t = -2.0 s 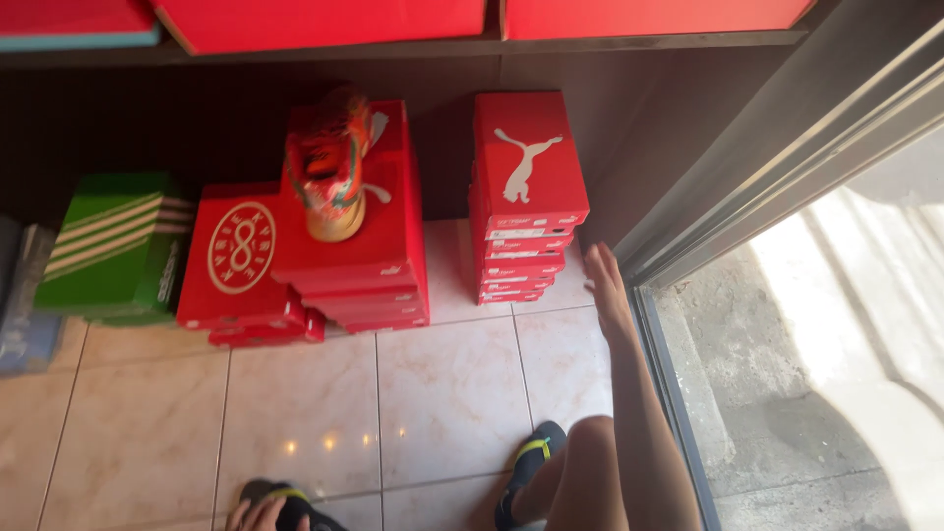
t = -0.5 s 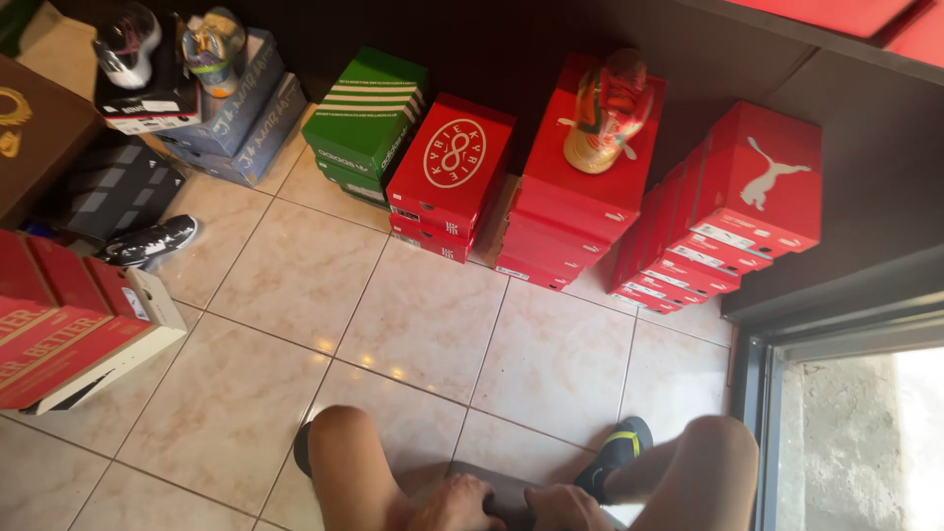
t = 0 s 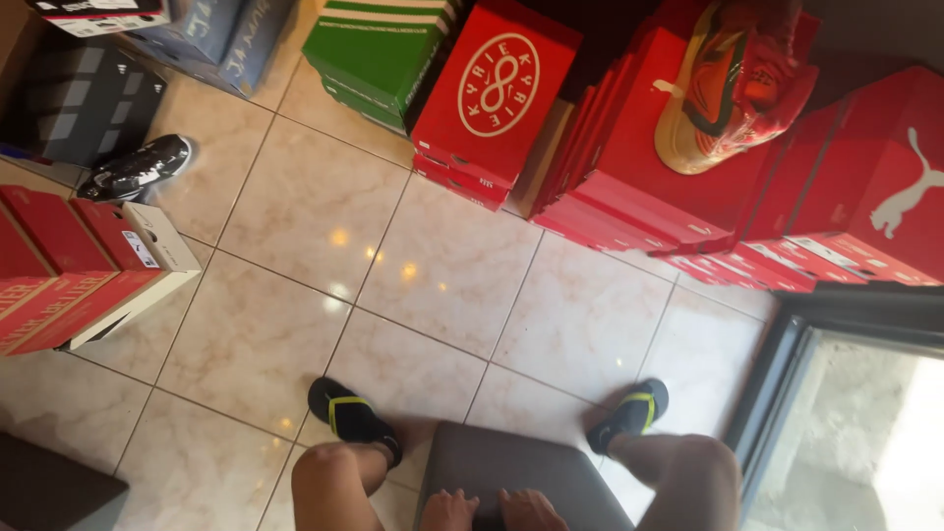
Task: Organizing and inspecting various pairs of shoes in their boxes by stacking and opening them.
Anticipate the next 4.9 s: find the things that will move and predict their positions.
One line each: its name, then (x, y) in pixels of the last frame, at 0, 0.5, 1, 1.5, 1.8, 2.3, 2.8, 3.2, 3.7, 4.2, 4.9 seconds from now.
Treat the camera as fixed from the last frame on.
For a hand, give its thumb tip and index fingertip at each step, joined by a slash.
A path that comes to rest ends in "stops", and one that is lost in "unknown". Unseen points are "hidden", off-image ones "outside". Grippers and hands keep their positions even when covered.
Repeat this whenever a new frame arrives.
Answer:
stack of red Kyrie shoe boxes: (494, 96) (494, 96) (494, 96) (489, 116) (492, 125) (492, 122) (497, 127) (503, 129) (487, 130) stops
right hand: outside/(507, 503) (462, 518)/(481, 488) (442, 330)/(459, 330) (497, 202)/(527, 199) (502, 198)/(526, 200) (500, 195)/(528, 194) (507, 193)/(525, 211) (516, 184)/(533, 197) (471, 256)/(470, 246) (355, 147)/(384, 124) (376, 140)/(372, 93)

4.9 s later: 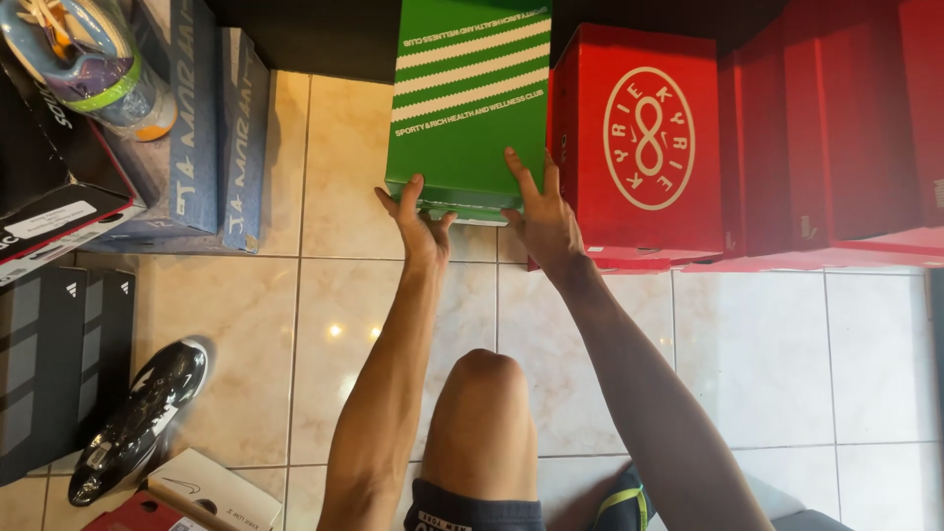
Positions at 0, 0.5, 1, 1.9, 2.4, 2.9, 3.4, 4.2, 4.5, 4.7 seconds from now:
stack of green Adidas shoe boxes: (469, 96) (466, 98) (450, 110) (464, 124) stops
left hand: (417, 168)/(371, 186) (344, 184)/(374, 183) (357, 174)/(376, 190) outside outside unknown
right hand: (508, 215)/(508, 150) (495, 214)/(489, 144) (488, 222)/(479, 161) (522, 424)/(547, 333) outside outside outside unknown

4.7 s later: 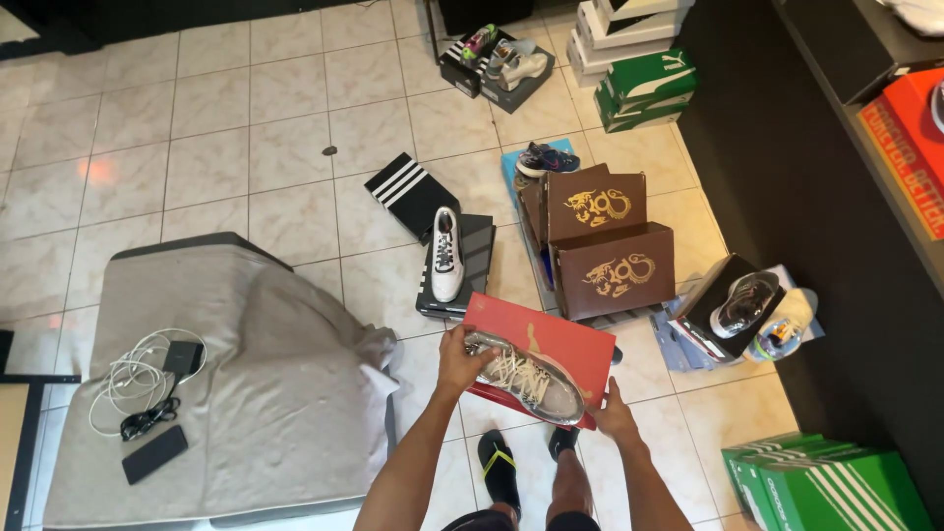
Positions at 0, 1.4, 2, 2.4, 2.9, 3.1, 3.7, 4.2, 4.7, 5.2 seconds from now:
tall stack of red Puma shoe boxes: (538, 357) (503, 350) (506, 349) (562, 363) (543, 356) (525, 352) (490, 357) (502, 353) (507, 363) (503, 364)
wrapped silver sneaker with cream laces: (524, 376) (474, 366) (471, 363) (498, 368) (472, 366) (455, 364) (432, 363) (449, 357) (449, 369) (444, 373)
left hand: (497, 352)/(474, 328) (456, 340)/(445, 310) (457, 337)/(449, 304) (567, 402)/(573, 367) (573, 452)/(574, 421) (545, 440)/(551, 390) (522, 439)/(527, 390) (544, 437)/(541, 382) (547, 447)/(544, 388) (543, 448)/(539, 391)
right hand: (585, 406)/(612, 376) (528, 424)/(550, 409) (611, 510)/(618, 510) outside outside outside outside outside outside outside

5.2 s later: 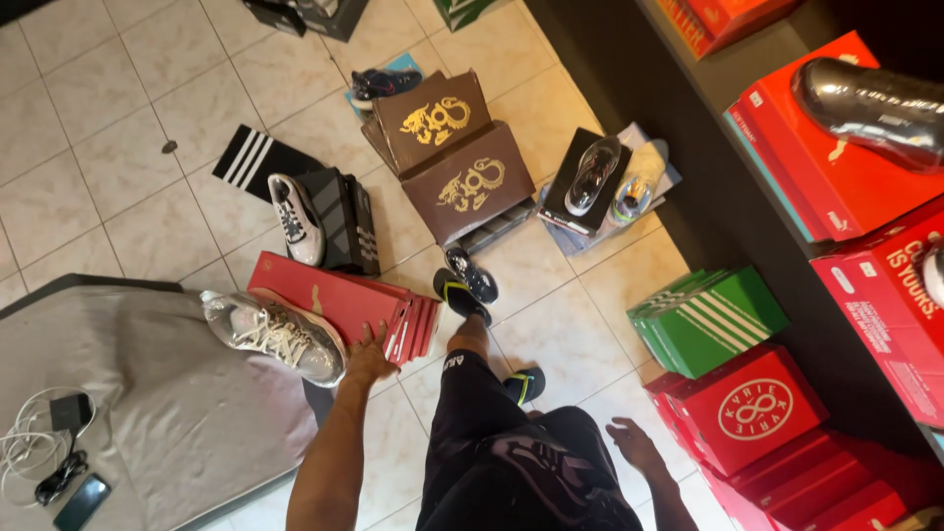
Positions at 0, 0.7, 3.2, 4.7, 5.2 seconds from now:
tall stack of red Puma shoe boxes: (332, 307) (345, 317) (332, 356) (363, 301) (363, 301)
wrapped silver sneaker with cream laces: (274, 335) (277, 339) (256, 371) hidden hidden
left hand: (396, 370)/(381, 319) (396, 384)/(384, 337) (355, 428)/(361, 412) (484, 301)/(476, 297) (487, 317)/(480, 310)

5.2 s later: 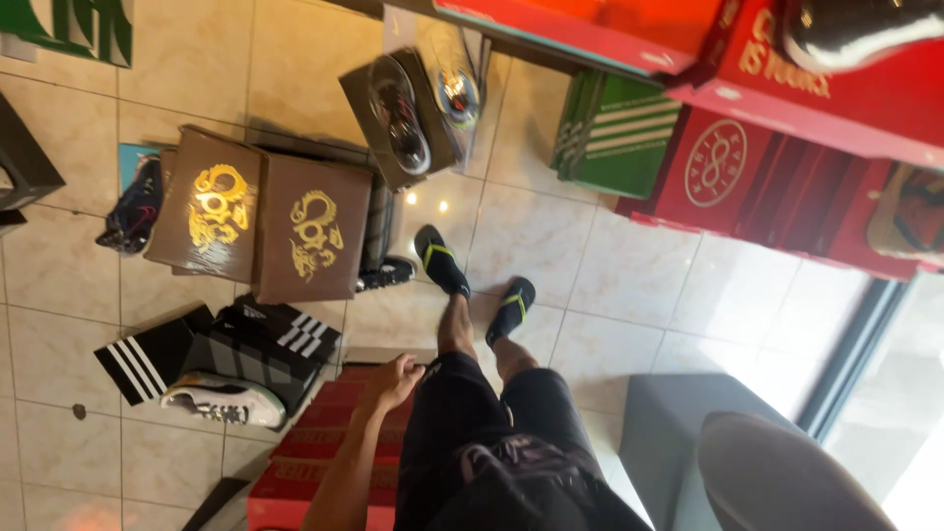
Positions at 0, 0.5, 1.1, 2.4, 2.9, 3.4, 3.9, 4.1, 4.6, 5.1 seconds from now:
black Saucony shoe box: (400, 118) (400, 118) (400, 118) (389, 139) (388, 148) (391, 176) (418, 243) (430, 252) (440, 244) (428, 241)
wrapped black sneaker with pink accents: (400, 112) (400, 112) (400, 112) (383, 117) (381, 120) (385, 146) (424, 225) (441, 243) (439, 242) (426, 241)
left hand: (421, 370)/(412, 361) (453, 395)/(440, 383) (456, 394)/(436, 390) (383, 170)/(360, 168) (379, 174)/(359, 168) (377, 205)/(360, 194) (426, 279)/(401, 263) (438, 287)/(417, 274) (453, 280)/(438, 271) (443, 272)/(423, 268)

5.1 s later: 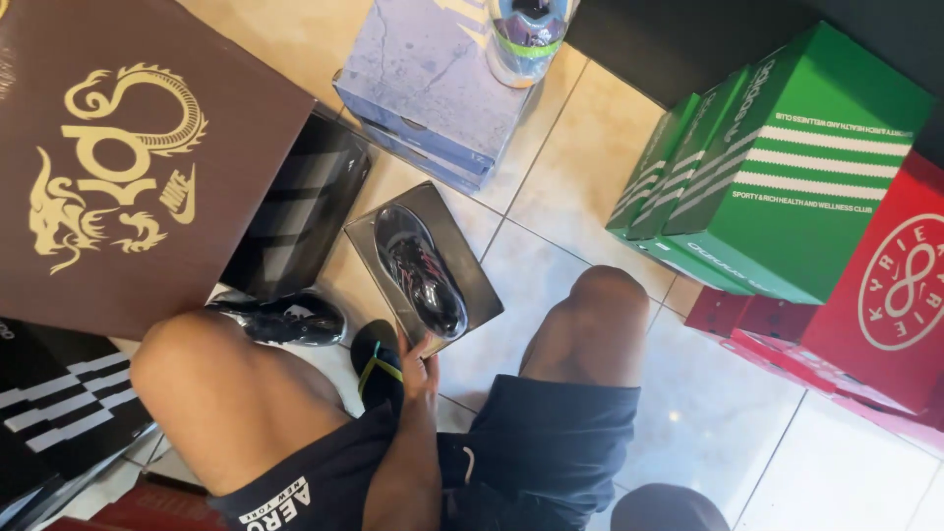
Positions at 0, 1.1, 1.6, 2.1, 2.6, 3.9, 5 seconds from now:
black Saucony shoe box: (423, 268) (404, 239) (404, 239) (404, 239) (404, 239) (428, 288) (448, 276)
wrapped black sneaker with pink accents: (419, 271) (422, 238) (403, 253) (398, 280) (404, 305) stops
wrapped cream and blue Nike sneaker: (528, 37) (516, 5) (446, 187) (447, 251) (455, 269) stops
stack of lavender Ja Morant shoe boxes: (435, 81) (435, 81) (435, 81) (435, 81) (435, 81) (444, 7) outside
left hand: (431, 332)/(399, 316) (469, 266)/(435, 221) (434, 295)/(407, 249) (432, 322)/(409, 281) (438, 237)/(438, 190) (440, 155)/(433, 90) (420, 94)/(454, 45)
right hand: (530, 292)/(537, 253) (510, 17)/outside (497, 289)/(502, 230) (469, 324)/(468, 288) (468, 276)/(517, 225) (487, 256)/(471, 251) (486, 145)/(510, 118)

